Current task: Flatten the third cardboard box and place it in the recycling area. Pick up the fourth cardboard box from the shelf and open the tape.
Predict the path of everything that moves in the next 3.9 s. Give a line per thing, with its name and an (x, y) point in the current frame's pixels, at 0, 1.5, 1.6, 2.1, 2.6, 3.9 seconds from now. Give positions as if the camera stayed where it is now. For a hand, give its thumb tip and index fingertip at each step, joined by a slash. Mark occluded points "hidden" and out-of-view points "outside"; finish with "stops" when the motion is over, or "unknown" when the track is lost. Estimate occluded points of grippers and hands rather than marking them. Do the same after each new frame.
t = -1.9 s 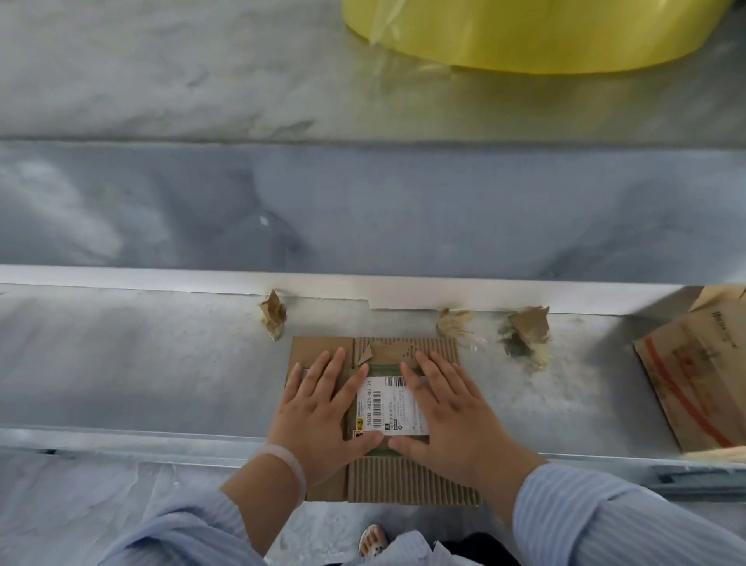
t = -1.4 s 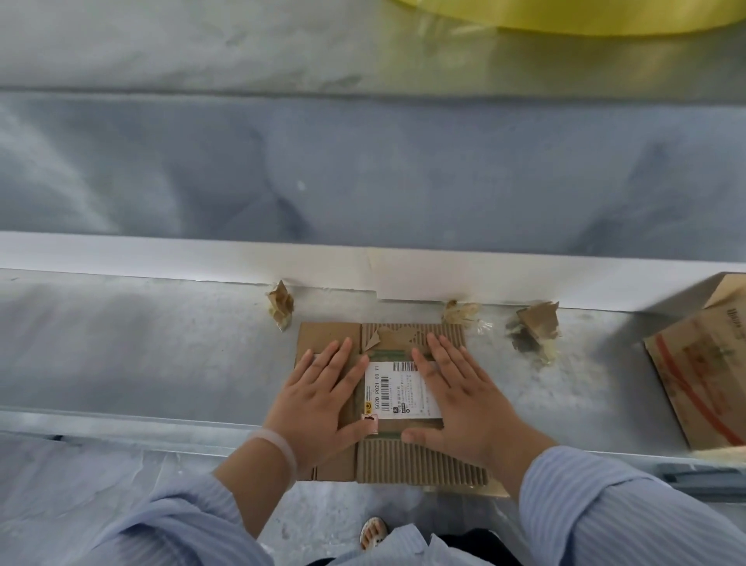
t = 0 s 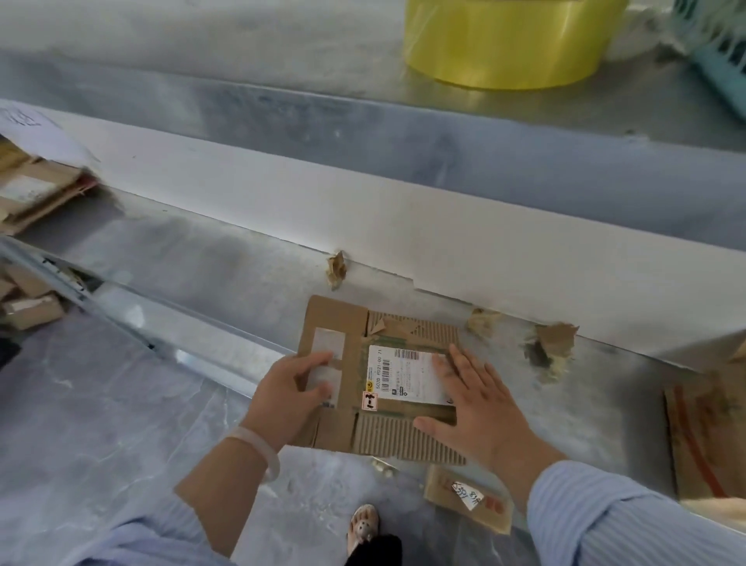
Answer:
flattened cardboard box with white shipping label: (379, 379) outside outside outside outside outside
left hand: (328, 383)/(332, 353) outside outside outside outside (3, 247)/(49, 228)
right hand: (419, 416)/(437, 348) (33, 258)/(53, 210) (29, 244)/(48, 198) (5, 207)/(28, 175) (7, 208)/(35, 188) outside/(50, 258)

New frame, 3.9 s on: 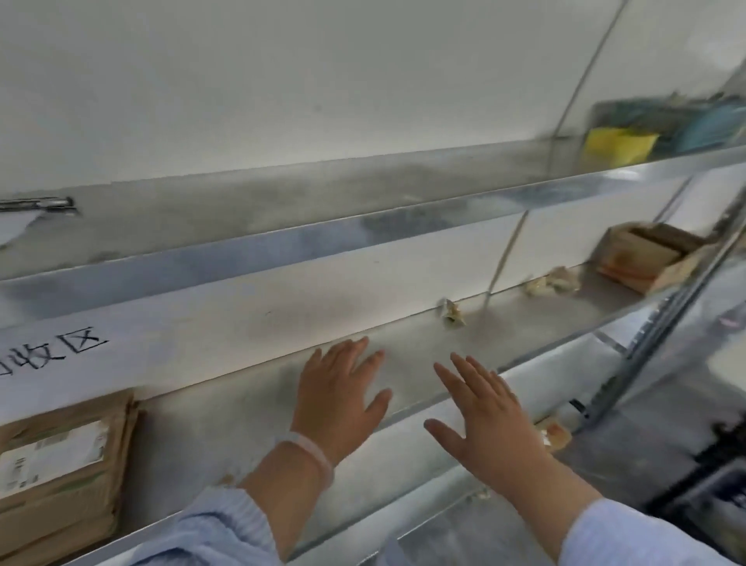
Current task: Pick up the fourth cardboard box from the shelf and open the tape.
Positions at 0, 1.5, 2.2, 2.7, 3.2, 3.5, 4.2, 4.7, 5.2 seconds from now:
small cardboard box with red print: (639, 258) (639, 258) (644, 253) (628, 271) (609, 261) (620, 275) (601, 285) stops
left hand: (388, 392)/(381, 362) (667, 257)/(649, 241) (674, 248)/(638, 238) (658, 261)/(654, 244) (625, 273)/(616, 266) (587, 260)/(581, 262) (627, 283)/(610, 276) (614, 292)/(618, 290) (613, 284)/(625, 285)
right hand: (426, 412)/(435, 366) (693, 269)/(708, 254) (695, 257)/(678, 250) (668, 271)/(661, 280) (674, 242)/(653, 250) (667, 260)/(645, 242) (636, 283)/(608, 260) (628, 284)/(603, 271) (626, 284)/(602, 272)

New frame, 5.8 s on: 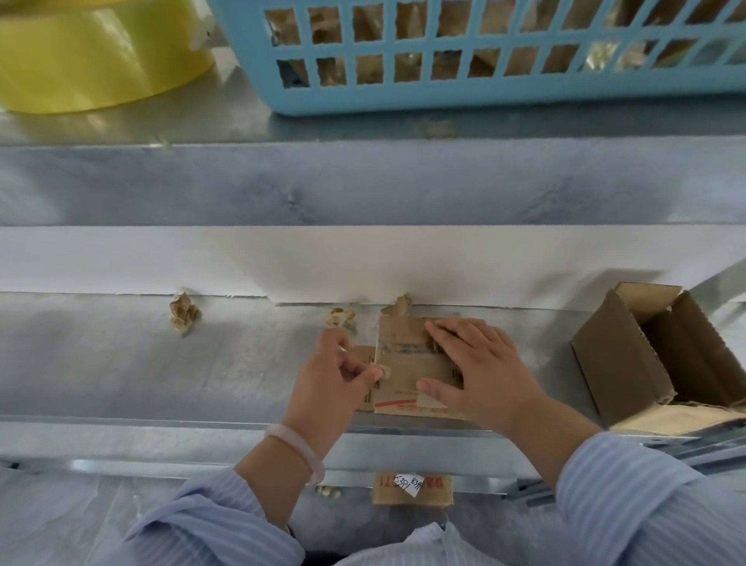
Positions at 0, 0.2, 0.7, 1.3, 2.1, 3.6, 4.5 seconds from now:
small cardboard box with red print: (422, 365) (421, 365) (420, 366) (420, 367) (415, 387) stops
left hand: (380, 365)/(362, 353) (378, 370)/(390, 358) (361, 334)/(366, 341) (361, 325)/(371, 318) (372, 334)/(369, 345) (359, 372)/(380, 365) (364, 392)/(381, 374)
right hand: (422, 379)/(428, 316) (418, 388)/(423, 319) (426, 400)/(421, 323) (427, 400)/(421, 325) (427, 423)/(415, 345) (425, 416)/(414, 341) (424, 417)/(415, 344)

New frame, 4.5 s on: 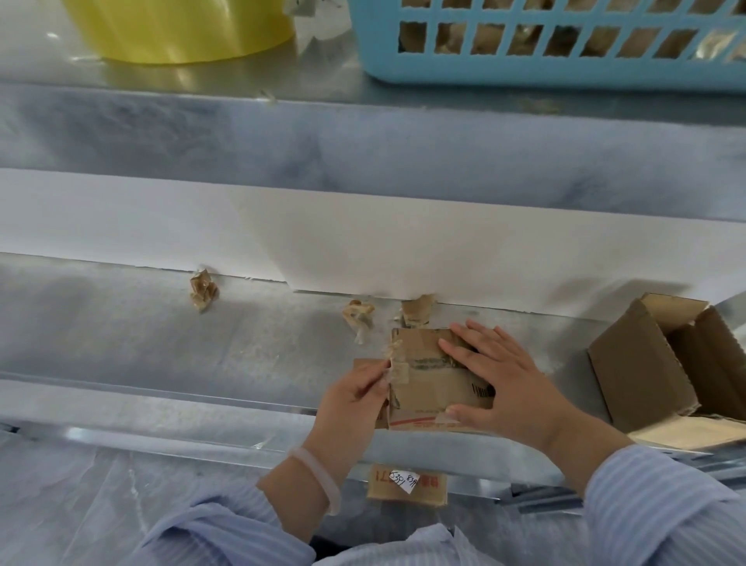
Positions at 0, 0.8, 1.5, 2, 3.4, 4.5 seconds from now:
small cardboard box with red print: (434, 377) (441, 373) (444, 359) (457, 362) (475, 369) (448, 369)
left hand: (383, 381)/(402, 365) (396, 374)/(413, 362) (433, 360)/(432, 321) (460, 364)/(448, 320) (475, 371)/(479, 315) (423, 373)/(426, 319)
right hand: (445, 410)/(437, 338) (447, 418)/(448, 333) (476, 413)/(497, 331) (494, 362)/(495, 313) (519, 341)/(517, 344) (477, 346)/(479, 350)

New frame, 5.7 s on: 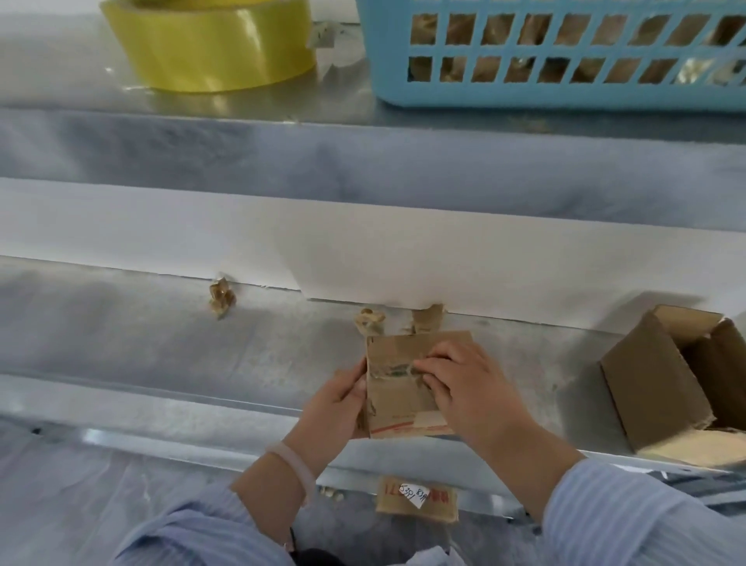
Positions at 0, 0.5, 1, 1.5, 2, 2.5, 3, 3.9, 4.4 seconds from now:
small cardboard box with red print: (414, 383) (416, 385) (414, 386) (415, 378) (426, 367) (451, 364) (460, 365) stops
left hand: (366, 378)/(385, 361) (367, 387)/(381, 372) (369, 371)/(371, 357) (377, 376)/(378, 338) (432, 407)/(411, 294) (465, 405)/(457, 301) (474, 383)/(458, 303) stops
right hand: (426, 378)/(416, 367) (429, 381)/(423, 351) (421, 375)/(424, 317) (410, 418)/(434, 340) (458, 394)/(466, 321) (484, 359)/(487, 315) (502, 355)/(490, 326) (525, 354)/(512, 347) (493, 336)/(484, 335)

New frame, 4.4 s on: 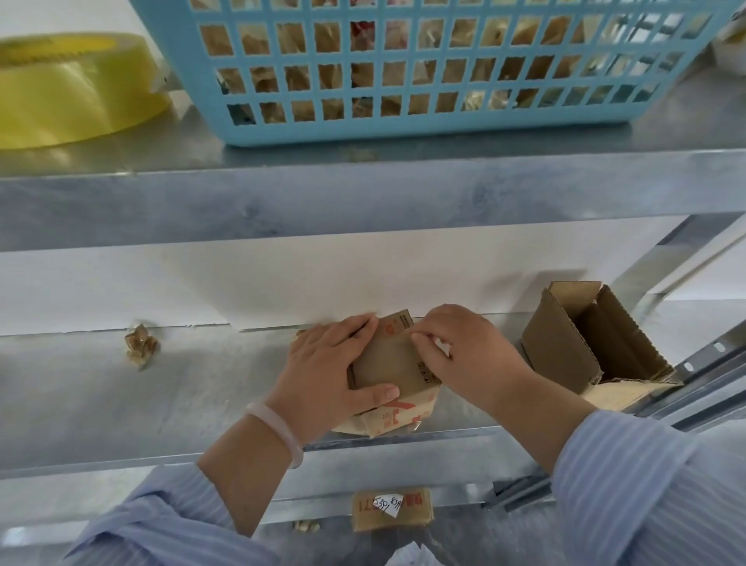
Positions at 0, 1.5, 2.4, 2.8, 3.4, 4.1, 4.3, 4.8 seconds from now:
small cardboard box with red print: (387, 373) (369, 376) (343, 380) (334, 381) (332, 378) (332, 389) (328, 388) (321, 388)
left hand: (397, 388)/(379, 310) (381, 391)/(355, 315) (339, 380)/(328, 343) (327, 383)/(321, 347) (298, 373)/(312, 353) (291, 403)/(298, 386) (294, 404)/(300, 384) (290, 411)/(295, 386)
right hand: (413, 336)/(406, 336) (404, 337)/(404, 337) (356, 350)/(355, 351) (368, 352)/(363, 355) (344, 354)/(344, 358) (301, 387)/(297, 383) (299, 384)/(300, 381) (308, 376)/(322, 347)

